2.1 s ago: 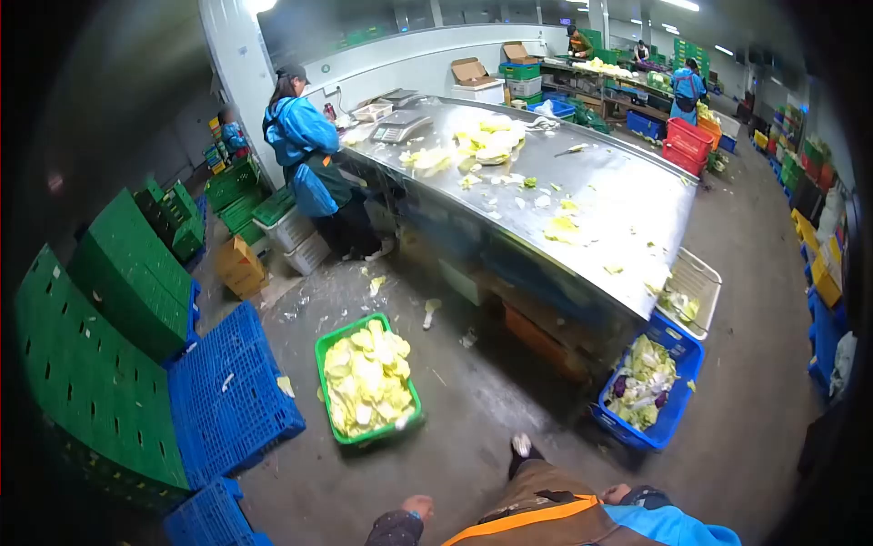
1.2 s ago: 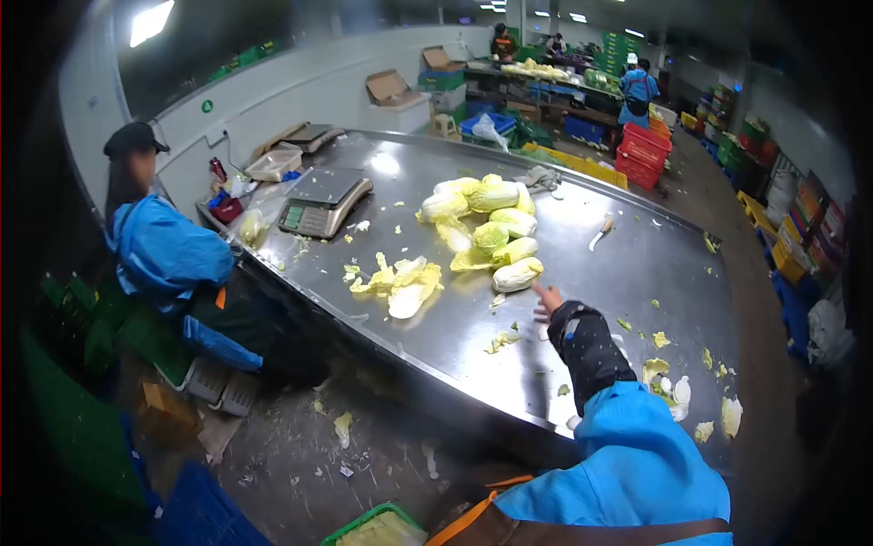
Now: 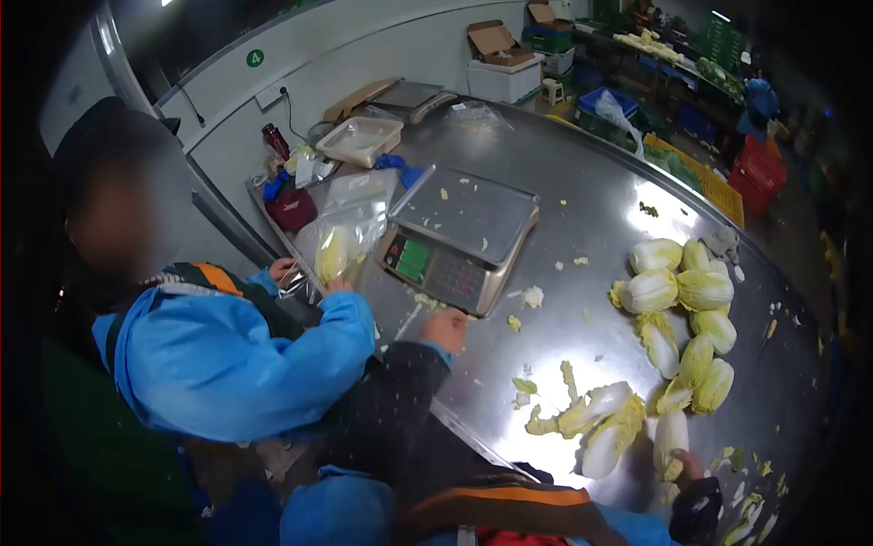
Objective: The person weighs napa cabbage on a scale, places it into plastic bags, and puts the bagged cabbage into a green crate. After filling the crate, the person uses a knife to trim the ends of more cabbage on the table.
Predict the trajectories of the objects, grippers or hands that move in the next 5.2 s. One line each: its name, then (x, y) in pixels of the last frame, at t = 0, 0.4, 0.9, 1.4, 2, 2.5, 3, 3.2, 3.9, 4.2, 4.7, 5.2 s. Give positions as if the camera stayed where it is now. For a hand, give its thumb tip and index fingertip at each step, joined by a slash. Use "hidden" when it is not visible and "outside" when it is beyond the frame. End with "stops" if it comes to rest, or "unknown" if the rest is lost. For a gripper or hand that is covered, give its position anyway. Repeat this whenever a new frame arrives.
digital weighing scale: (458, 239) (457, 236) (495, 245) (526, 241) stops
small yellow napa cabbage: (671, 444) (558, 394) (510, 214) (515, 218) (530, 200) (541, 209) (541, 209) (539, 206) (469, 400) (457, 360) (472, 335) (500, 369)
clear plastic bag: hidden hidden hidden (358, 206) (410, 195) (467, 347) (475, 367) (437, 323) (457, 315) (436, 348) (472, 353) (518, 374)
left hand: (466, 336)/(467, 331) (377, 232)/(376, 234) (435, 202)/(451, 214) (362, 227)/(358, 225) (406, 201)/(405, 203) (480, 372)/(482, 366) (422, 395)/(439, 382) (389, 357)/(399, 312) (448, 362)/(445, 317) (461, 410)/(487, 369) (480, 443)/(511, 401) (486, 425)/(513, 381)
right hand: (671, 457)/(670, 443) (568, 409)/(549, 397) (508, 221)/(514, 218) (506, 223)/(530, 210) (529, 223)/(545, 188) (497, 374)/(513, 343) (526, 358)/(531, 324) (540, 236)/(562, 191) (502, 402)/(473, 404) (465, 387)/(477, 354) (462, 368)/(481, 341) (683, 362)/(712, 348)

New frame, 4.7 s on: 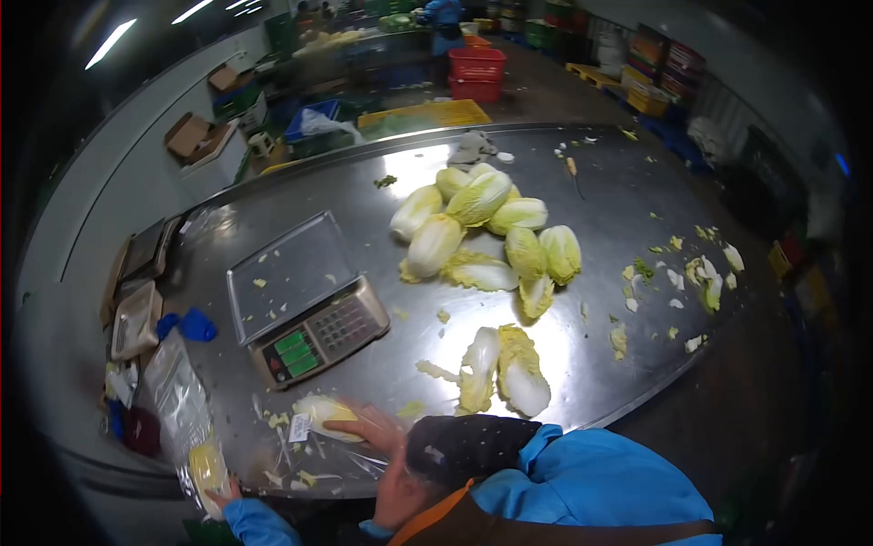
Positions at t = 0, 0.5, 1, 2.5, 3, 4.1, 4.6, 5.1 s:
small yellow napa cabbage: (329, 416) (375, 419) (375, 419) (375, 419) (375, 419) (375, 419) (413, 463) (417, 457)
pale green napa cabbage: (525, 253) (521, 247) (304, 279) (456, 469) (366, 478) (365, 490) (369, 484) (384, 476)
clear plastic bag: (334, 437) (380, 428) (382, 430) (372, 426) (387, 465) (404, 469) (396, 468) (407, 461)
left hand: (422, 487)/(402, 439) (406, 475)/(385, 426) (390, 481)/(375, 431) (397, 484)/(372, 439) (445, 536)/(450, 502) (395, 543)/(396, 530) (346, 499)/(363, 511) (370, 476)/(357, 451)
right hand: (346, 450)/(337, 416) (512, 265)/(527, 231) (298, 287)/(309, 251) (460, 437)/(434, 463) (384, 500)/(359, 472) (610, 525)/(604, 520) (426, 461)/(436, 478) (430, 457)/(397, 435)

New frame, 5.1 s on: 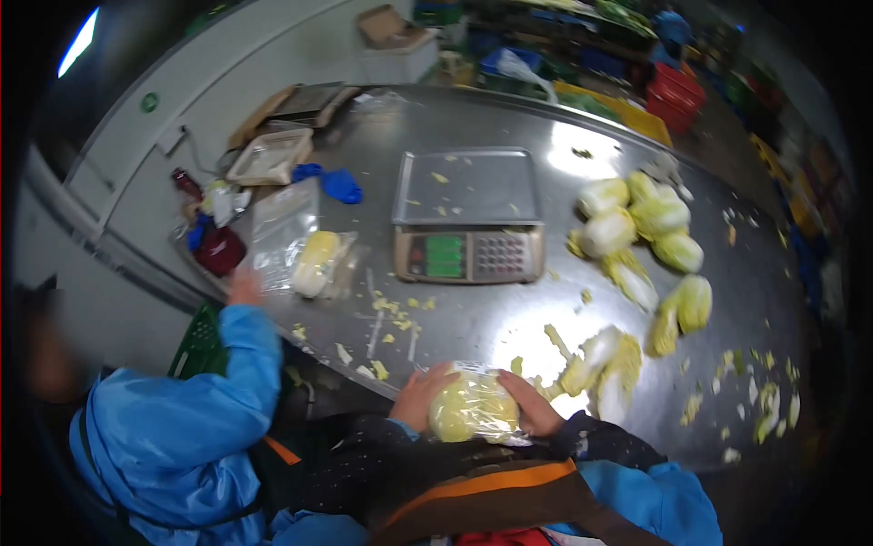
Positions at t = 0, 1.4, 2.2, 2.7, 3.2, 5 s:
small yellow napa cabbage: (496, 405) (361, 328) hidden hidden hidden hidden
pale green napa cabbage: (456, 407) (341, 328) hidden hidden hidden hidden
yellow-green napa cabbage: (660, 216) (660, 216) (660, 216) (651, 215) (553, 189) (473, 197)
clear plastic bag: (476, 404) (356, 337) hidden hidden hidden hidden
clear plastic bag: hidden (289, 232) (365, 206) (459, 337) (484, 348) (401, 344)
left hand: (449, 401)/(455, 372) (288, 257)/(285, 258) (383, 256)/(389, 248) (472, 410)/(481, 394) (472, 395)/(479, 371) (424, 391)/(423, 362)
right hand: (511, 412)/(500, 377) (495, 359)/(497, 362) (697, 300)/(720, 305) (656, 218)/(656, 194) (565, 202)/(552, 188) (474, 234)/(485, 182)

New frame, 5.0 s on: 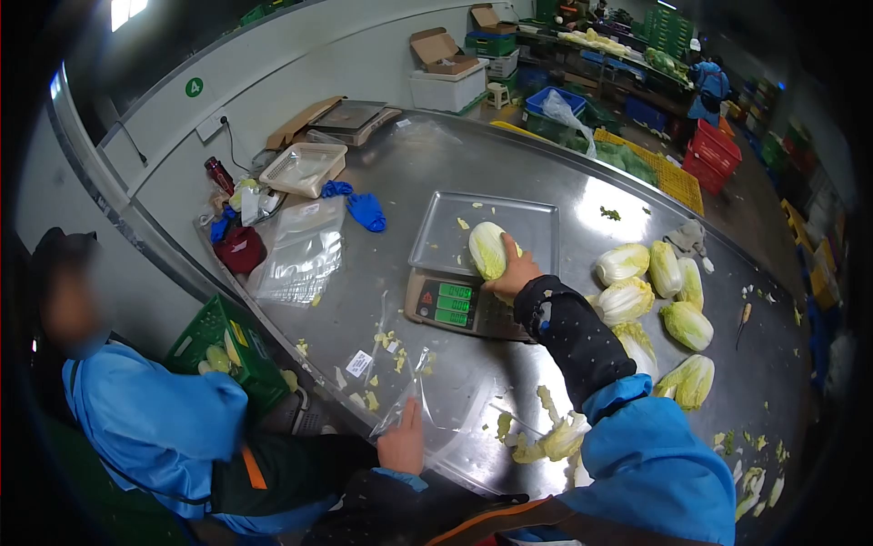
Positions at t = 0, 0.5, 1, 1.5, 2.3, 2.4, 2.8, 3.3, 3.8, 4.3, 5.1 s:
yellow-green napa cabbage: (491, 251) (497, 470) (487, 398) (514, 444) (514, 444) (514, 444) (514, 444) (514, 444) (514, 444) (514, 444) (463, 461)
green leafy napa cabbage: (693, 382) (693, 382) (693, 382) (695, 382) (635, 463) (625, 489) (552, 528) (514, 459) (509, 481) (509, 481) (506, 475)
clear plastic bag: (396, 382) (423, 396) (493, 431) (542, 459) (529, 460) (529, 460) (509, 466) (487, 487) (484, 485) (489, 480) (479, 460)
left hand: (408, 431)/(412, 404) (456, 456)/(455, 418) (504, 516)/(552, 487) (527, 503)/(559, 467) (657, 466)/(642, 418) (581, 506)/(592, 491) (504, 531)/(523, 510) outside/(512, 538) outside (456, 545)/(467, 534) (444, 470)/(441, 484)
right hand: (485, 289)/(505, 237) (523, 464)/(495, 464) (489, 438)/(501, 407) (684, 389)/(708, 386) (641, 489)/(657, 450) (642, 508)/(636, 480) (573, 531)/(552, 526) (462, 468)/(480, 440) outside outside (533, 475)/(539, 480)

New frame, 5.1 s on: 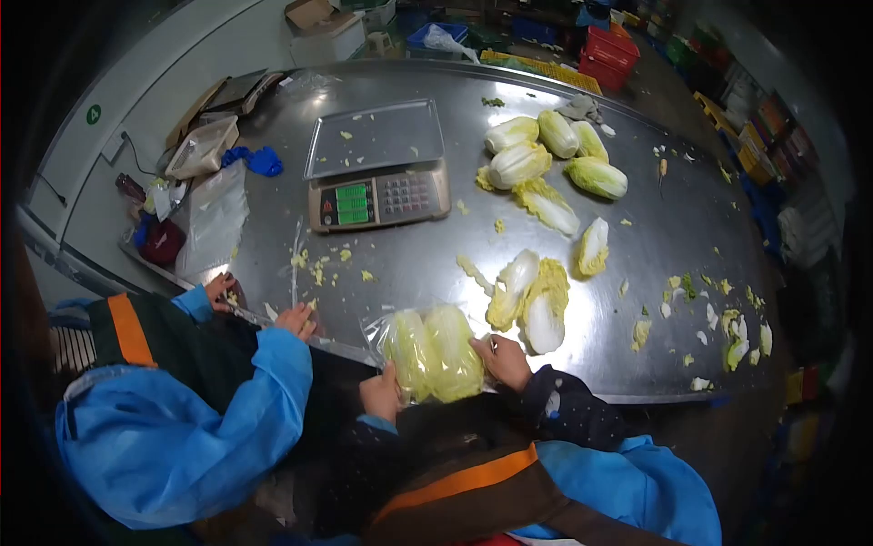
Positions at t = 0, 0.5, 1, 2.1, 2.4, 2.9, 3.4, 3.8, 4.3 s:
yellow-green napa cabbage: (408, 355) (366, 323) (250, 280) hidden hidden hidden hidden hidden hidden
green leafy napa cabbage: (453, 352) (385, 288) (254, 251) hidden hidden hidden hidden hidden hidden
large yellow napa cabbage: (517, 165) (517, 165) (513, 158) (484, 147) (413, 129) (396, 132) (401, 136) (461, 203) (523, 260)
clear plastic bag: (427, 354) (373, 307) (252, 265) hidden hidden hidden hidden hidden hidden
clear plastic bag: hidden hidden hidden (217, 183) (237, 161) (288, 244) (332, 253) stops
left hand: (387, 362)/(390, 380) (351, 306)/(350, 294) (276, 339)/(278, 322) (220, 223)/(218, 222) (238, 203)/(240, 196) (302, 314)/(311, 295) (344, 337)/(344, 314) (444, 253)/(410, 193) (509, 286)/(489, 267)
right hand: (480, 343)/(489, 349) (422, 289)/(419, 265) (524, 152)/(528, 136) (509, 144)/(497, 155) (421, 118)/(430, 121) (431, 125)/(448, 98) (399, 147)/(408, 114) (508, 184)/(470, 199) (533, 277)/(519, 256)

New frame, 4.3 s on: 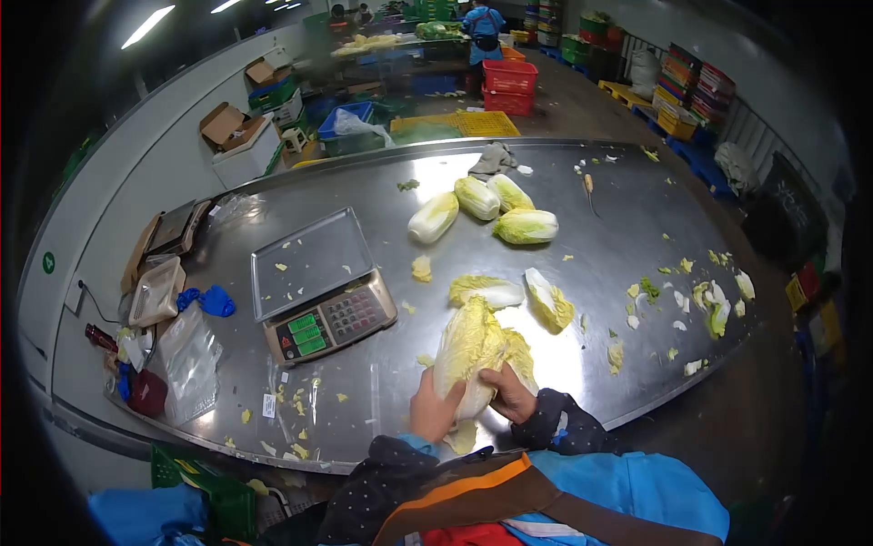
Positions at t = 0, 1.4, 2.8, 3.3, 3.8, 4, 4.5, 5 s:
large yellow napa cabbage: (469, 358) (480, 400) (358, 382) (379, 371) (417, 442) (417, 442) (417, 442) (412, 459)
clear plastic bag: (316, 407) (316, 407) (343, 413) (380, 410) (407, 497) (421, 507) (422, 525) (396, 522)
left hand: (465, 382)/(443, 368) (421, 392)/(414, 377) (441, 434)/(444, 389) (455, 481)/(459, 480) (450, 538)/(457, 535) (447, 544)/(451, 543) (436, 529)/(427, 510) (416, 531)/(422, 520)
right hand: (483, 371)/(467, 350) (519, 402)/(495, 390) (381, 406)/(375, 371) (389, 405)/(400, 366) (445, 536)/(442, 508) (434, 543)/(436, 534) outside (466, 522)/(432, 504)

